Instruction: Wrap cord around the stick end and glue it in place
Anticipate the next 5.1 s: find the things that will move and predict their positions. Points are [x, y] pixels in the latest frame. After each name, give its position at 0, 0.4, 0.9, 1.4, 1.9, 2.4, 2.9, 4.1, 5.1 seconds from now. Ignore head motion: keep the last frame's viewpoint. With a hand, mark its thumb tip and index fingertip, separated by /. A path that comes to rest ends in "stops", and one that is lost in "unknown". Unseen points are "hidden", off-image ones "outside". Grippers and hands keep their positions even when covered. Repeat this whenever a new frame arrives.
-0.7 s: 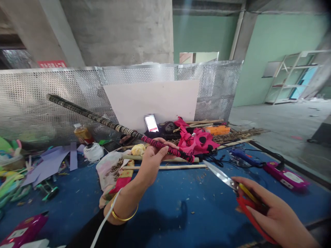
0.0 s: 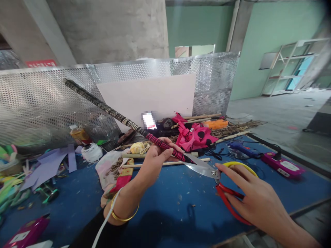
cord-wrapped striped stick: [133, 126] [140, 126] [143, 125] [134, 126] [138, 132] [140, 150] [143, 154] [155, 157] [159, 161]
red and yellow handled scissors: [222, 180] [222, 184] [221, 187] [236, 181] stops
left hand: [176, 148]/[171, 144] [178, 151]/[174, 146] [177, 151]/[174, 147] [171, 146]/[167, 142] [177, 149]/[172, 148] [137, 143]/[144, 150] [130, 146]/[141, 143] [81, 155]/[93, 151] [74, 159]/[83, 159]
right hand: [226, 186]/[217, 166] [228, 191]/[215, 170] [227, 194]/[215, 175] [236, 184]/[236, 169] [188, 163]/[185, 149] [165, 180]/[172, 192] [168, 177]/[170, 191] [191, 163]/[189, 164] [186, 164]/[195, 162]

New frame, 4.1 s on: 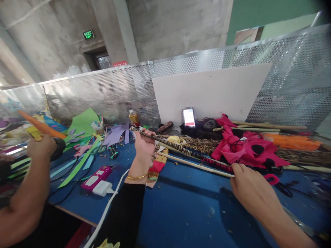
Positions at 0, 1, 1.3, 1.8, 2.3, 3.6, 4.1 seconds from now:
cord-wrapped striped stick: [192, 154] [196, 159] [192, 153] [182, 142] [183, 144] [175, 141] [178, 144]
left hand: [135, 131]/[143, 131] [131, 132]/[136, 135] [166, 128]/[173, 132] [199, 146]/[198, 148] [210, 158]/[207, 156] [197, 146]/[194, 147] [205, 152]/[203, 154]
right hand: [235, 175]/[232, 176] [229, 174]/[242, 177] [222, 171]/[234, 178] [253, 158]/[232, 160] [227, 167]/[227, 182] [240, 163]/[239, 164] [223, 171]/[220, 163]

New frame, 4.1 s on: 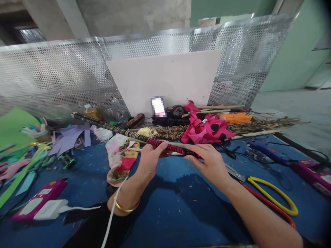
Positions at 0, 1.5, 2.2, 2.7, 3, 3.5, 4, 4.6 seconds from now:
cord-wrapped striped stick: [142, 138] [141, 134] [130, 136] [127, 134] [133, 136] [145, 134] [139, 146] [155, 140]
left hand: [169, 142]/[169, 144] [170, 142]/[169, 143] [179, 148]/[176, 150] [179, 149]/[176, 150] [176, 147]/[174, 149] [151, 133]/[160, 137] [142, 132]/[144, 145] [144, 129]/[146, 131]
right hand: [186, 156]/[184, 148] [185, 158]/[183, 158] [186, 158]/[188, 158] [186, 157]/[189, 161] [186, 157]/[189, 163] [186, 156]/[188, 164] [181, 164]/[179, 162] [187, 155]/[188, 157]

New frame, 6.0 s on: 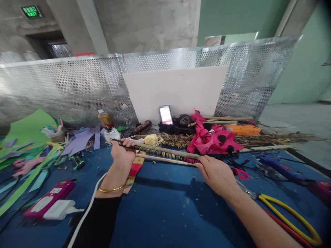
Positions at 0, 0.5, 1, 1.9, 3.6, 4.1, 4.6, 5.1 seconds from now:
cord-wrapped striped stick: [173, 156] [175, 157] [174, 155] [184, 130] [175, 133] [181, 131] [172, 150] [164, 145]
yellow ball of cord: [151, 140] [151, 140] [151, 140] [156, 141] hidden [150, 129] stops
right hand: [196, 163]/[201, 165] [195, 165]/[205, 169] [195, 164]/[201, 167] [210, 154]/[207, 160] [205, 157]/[202, 159] [204, 151]/[207, 159] [196, 160]/[200, 159] [197, 164]/[198, 171]

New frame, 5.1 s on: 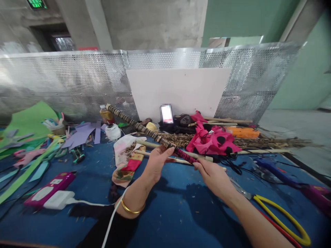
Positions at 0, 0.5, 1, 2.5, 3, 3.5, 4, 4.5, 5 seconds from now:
cord-wrapped striped stick: [164, 143] [160, 146] [159, 145] [212, 109] [203, 110] stops
pink cloth with black dots: [212, 140] [212, 140] [212, 140] [212, 140] [212, 140] [208, 137] [208, 134] [208, 137] [209, 136]
left hand: [175, 147]/[175, 147] [173, 145]/[173, 150] [181, 153]/[180, 156] unknown
right hand: [195, 163]/[196, 170] [196, 164]/[198, 163] [189, 162]/[189, 155] [218, 120]/[219, 117] [202, 118]/[205, 117] [202, 107]/[203, 106] [210, 103]/[209, 104] [212, 142]/[211, 127] [222, 138]/[212, 136]

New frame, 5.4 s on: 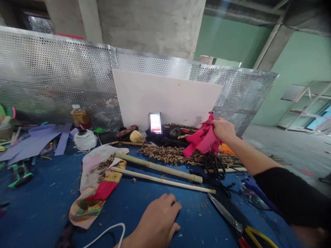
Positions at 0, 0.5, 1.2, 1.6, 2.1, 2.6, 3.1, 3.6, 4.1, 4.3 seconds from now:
pink cloth with black dots: [205, 138] [196, 139] [197, 136] stops
black handled scissors: [214, 162] [214, 162] [211, 158] [219, 155] [265, 191] [252, 224] [229, 239] [215, 238] stops
thin black cord: [227, 189] [227, 189] [227, 189] [227, 189] [227, 189] [227, 189] [227, 189] [224, 183] [241, 183] [233, 187]
left hand: [176, 230]/[180, 216] [176, 230]/[180, 215] [176, 223]/[179, 213] [178, 224]/[180, 212] [177, 222]/[180, 214] [177, 221]/[180, 213] [176, 202]/[178, 205] [176, 204]/[178, 207] [176, 207]/[178, 210] [176, 207]/[177, 210]
right hand: [211, 125]/[211, 125] [198, 129]/[200, 125] [211, 165]/[214, 161] [219, 157]/[222, 156] [261, 187]/[256, 172] outside/[261, 215] outside/[238, 228] [228, 185]/[227, 184] [257, 168]/[248, 158] [238, 171]/[228, 164]

